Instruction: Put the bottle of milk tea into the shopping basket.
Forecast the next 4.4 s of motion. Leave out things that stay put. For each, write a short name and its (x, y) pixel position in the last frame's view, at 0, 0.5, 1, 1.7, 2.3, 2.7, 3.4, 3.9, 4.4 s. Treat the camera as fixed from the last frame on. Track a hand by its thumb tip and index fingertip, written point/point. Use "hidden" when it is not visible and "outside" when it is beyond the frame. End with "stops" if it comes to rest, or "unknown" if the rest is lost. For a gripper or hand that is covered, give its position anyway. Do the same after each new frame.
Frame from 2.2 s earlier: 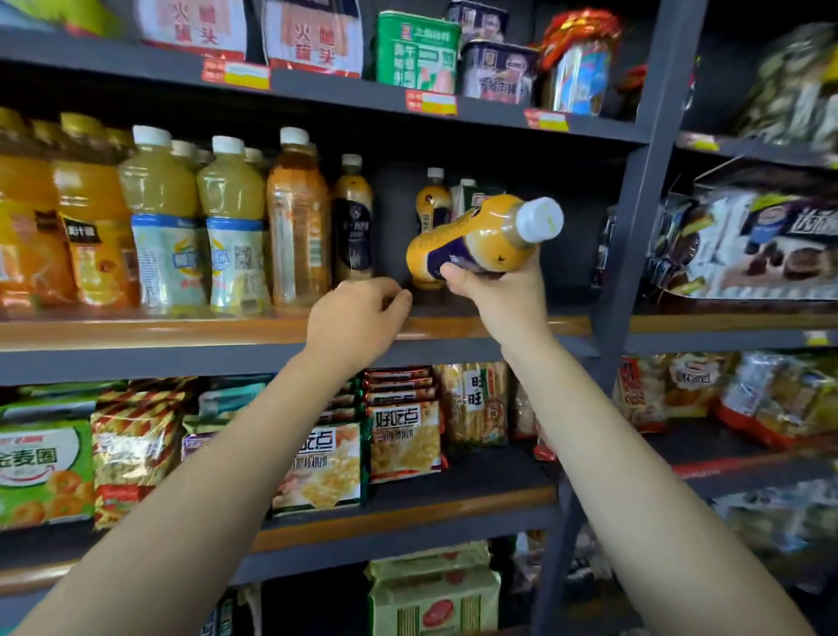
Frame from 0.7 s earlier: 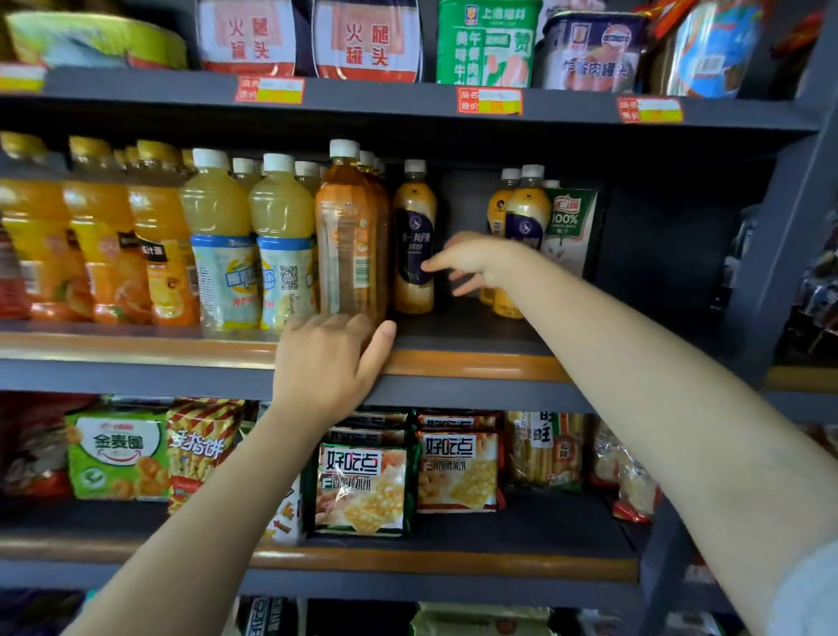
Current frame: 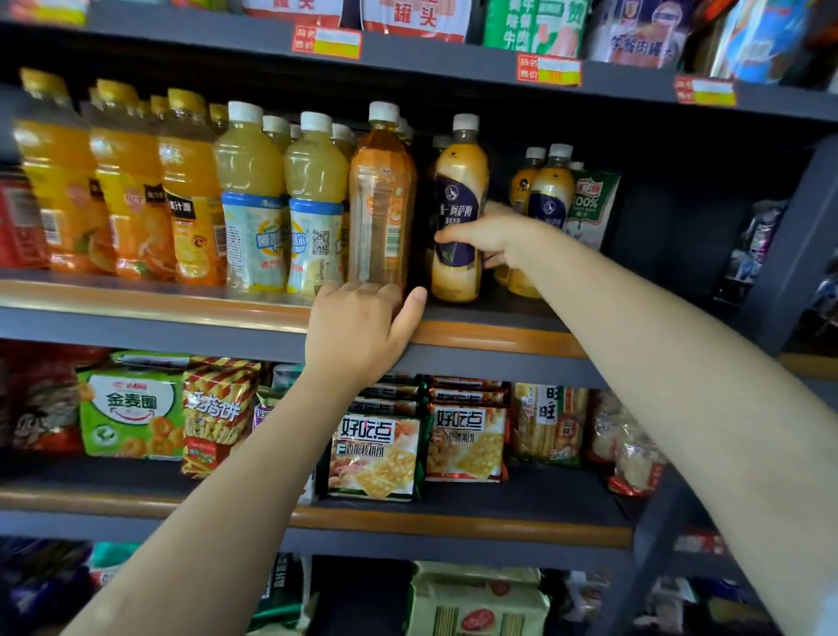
yellow milk tea bottle with purple label: (460, 212) (475, 268) (342, 525) (301, 618) (274, 582) (284, 574) (264, 620) (258, 628) (262, 602)
left hand: (415, 287)/(381, 318) (438, 309)/(423, 294) (331, 560)/(365, 527) outside (262, 596)/(297, 616) (294, 605)/(303, 576) (273, 601)/(293, 577) (261, 568)/(289, 559) (257, 588)/(283, 560)
right hand: (430, 238)/(453, 224) (429, 257)/(453, 263) (370, 487)/(366, 452) (326, 563)/(300, 576) (316, 541)/(274, 552) (284, 545)/(300, 545) (311, 550)/(287, 560) (289, 584)/(285, 594) (309, 577)/(286, 557)

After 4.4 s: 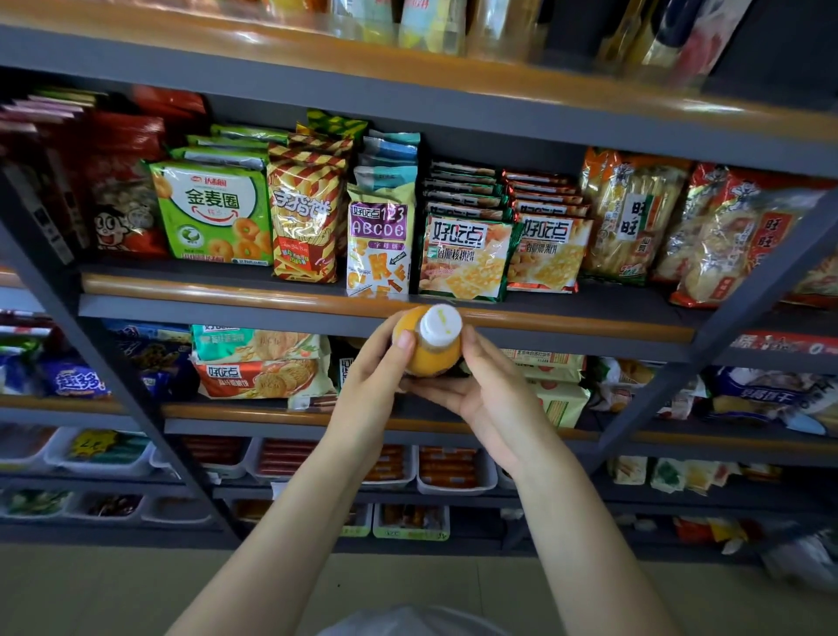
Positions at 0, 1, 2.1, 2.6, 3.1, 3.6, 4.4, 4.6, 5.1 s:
yellow milk tea bottle with purple label: (427, 344) (424, 395) (458, 332) (457, 344) outside outside outside outside outside
left hand: (421, 332)/(431, 318) (427, 356)/(422, 369) (434, 310)/(440, 289) (444, 371)/(437, 335) outside (664, 44)/(590, 92) (646, 41)/(579, 71) (584, 3)/outside (571, 6)/outside
right hand: (460, 329)/(426, 320) (445, 358)/(423, 355) (489, 305)/(458, 310) (456, 369)/(447, 355) (699, 14)/outside (720, 17)/outside outside outside outside

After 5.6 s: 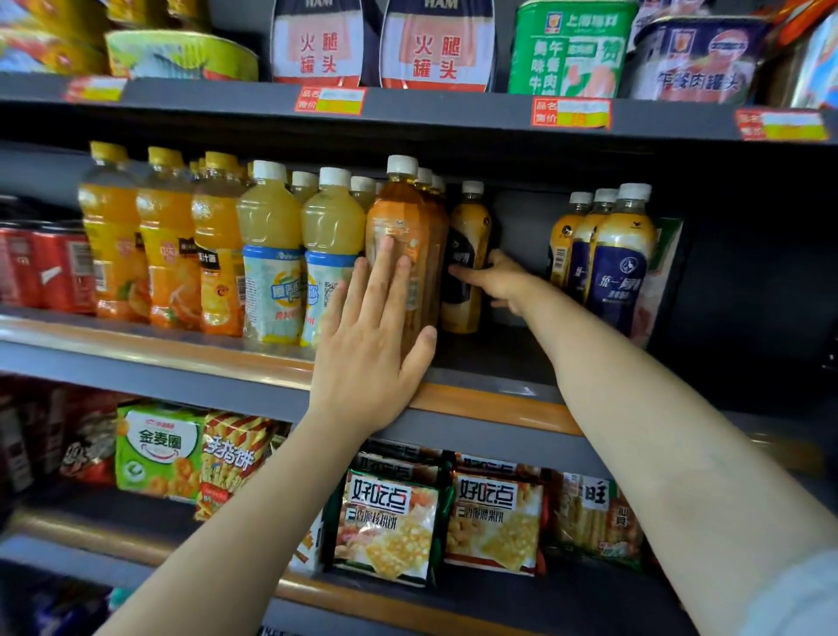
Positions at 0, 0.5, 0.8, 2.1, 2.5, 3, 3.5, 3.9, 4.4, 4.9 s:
yellow milk tea bottle with purple label: (465, 260) (497, 275) (521, 276) outside outside outside outside outside outside outside
left hand: (427, 325)/(400, 259) (426, 324)/(398, 259) (433, 325)/(421, 283) outside outside outside outside outside outside outside
right hand: (449, 265)/(472, 258) (456, 264)/(491, 263) (479, 241)/(496, 262) outside outside outside outside outside outside outside

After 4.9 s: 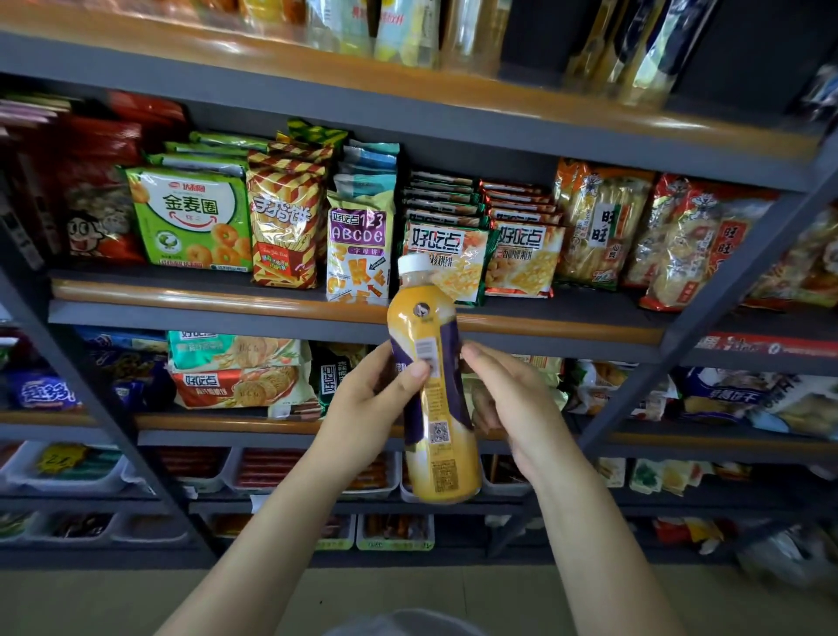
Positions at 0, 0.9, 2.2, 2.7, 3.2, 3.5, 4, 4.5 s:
yellow milk tea bottle with purple label: (431, 383) (443, 300) (581, 220) outside outside (715, 6) (713, 33) (713, 33)
amber tea drink bottle with white cap: (474, 31) (474, 31) (474, 31) (474, 31) (474, 31) (474, 31) (474, 31) outside
left hand: (422, 367)/(432, 352) (437, 295)/(423, 261) (548, 234)/(556, 193) (640, 82)/(631, 64) (651, 100)/(598, 108) (647, 101)/(594, 106) (476, 84)/(437, 60) (471, 91)/(435, 60)
right hand: (464, 344)/(439, 345) (473, 283)/(420, 305) (552, 262)/(560, 237) (793, 11)/outside (727, 17)/(739, 6) (713, 27)/(720, 30) (550, 15)/(559, 13) outside

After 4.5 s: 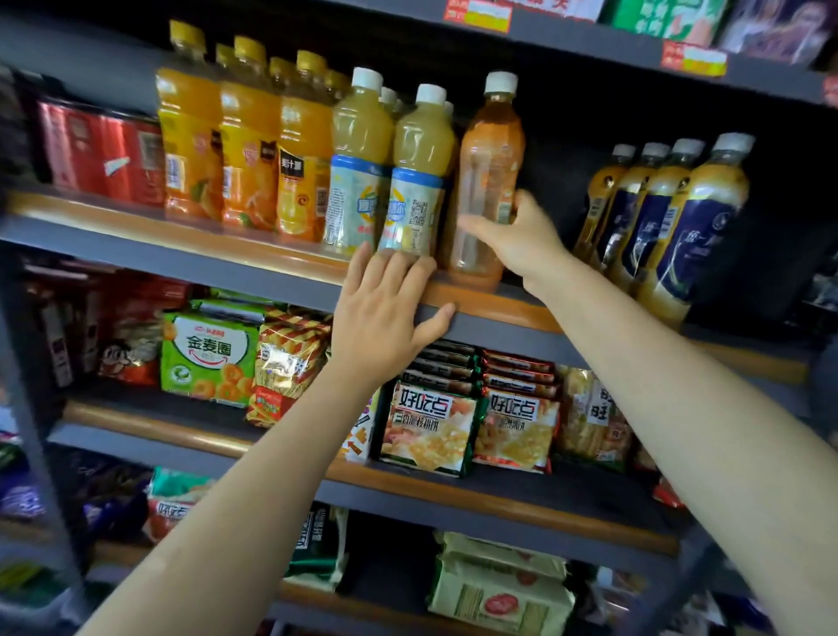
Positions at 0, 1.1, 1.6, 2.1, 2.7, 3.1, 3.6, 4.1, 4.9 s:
amber tea drink bottle with white cap: (486, 184) (385, 480) (361, 550) (344, 595) (328, 604) (297, 615) (311, 612) (494, 606) hidden
left hand: (446, 294)/(421, 266) (358, 485)/(362, 448) (349, 533)/(352, 525) (353, 524)/(392, 553) (335, 528)/(380, 547) (293, 525)/(346, 552) (311, 520)/(351, 564) (547, 580)/(525, 605) unknown
right hand: (458, 216)/(481, 199) (413, 445)/(394, 428) (386, 530)/(376, 524) (381, 538)/(382, 536) (342, 514)/(363, 539) (343, 516)/(339, 526) (356, 520)/(350, 546) (551, 551)/(551, 560) unknown

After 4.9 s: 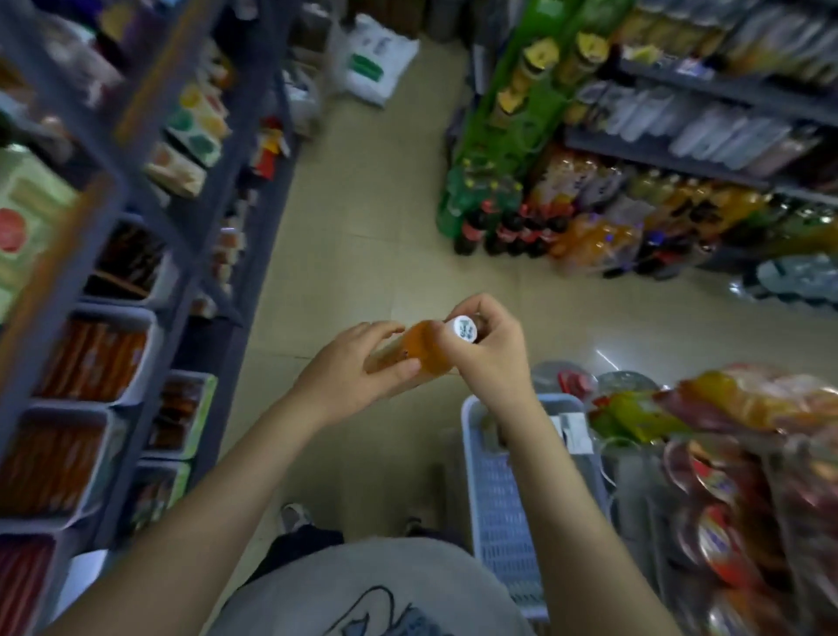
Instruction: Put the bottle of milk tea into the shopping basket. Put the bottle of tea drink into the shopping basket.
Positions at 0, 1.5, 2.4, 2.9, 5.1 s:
amber tea drink bottle with white cap: (422, 348) (533, 464) hidden hidden hidden
left hand: (426, 358)/(410, 331) (521, 433)/(510, 408) unknown
right hand: (433, 327)/(453, 333) (543, 454)/(539, 448) unknown

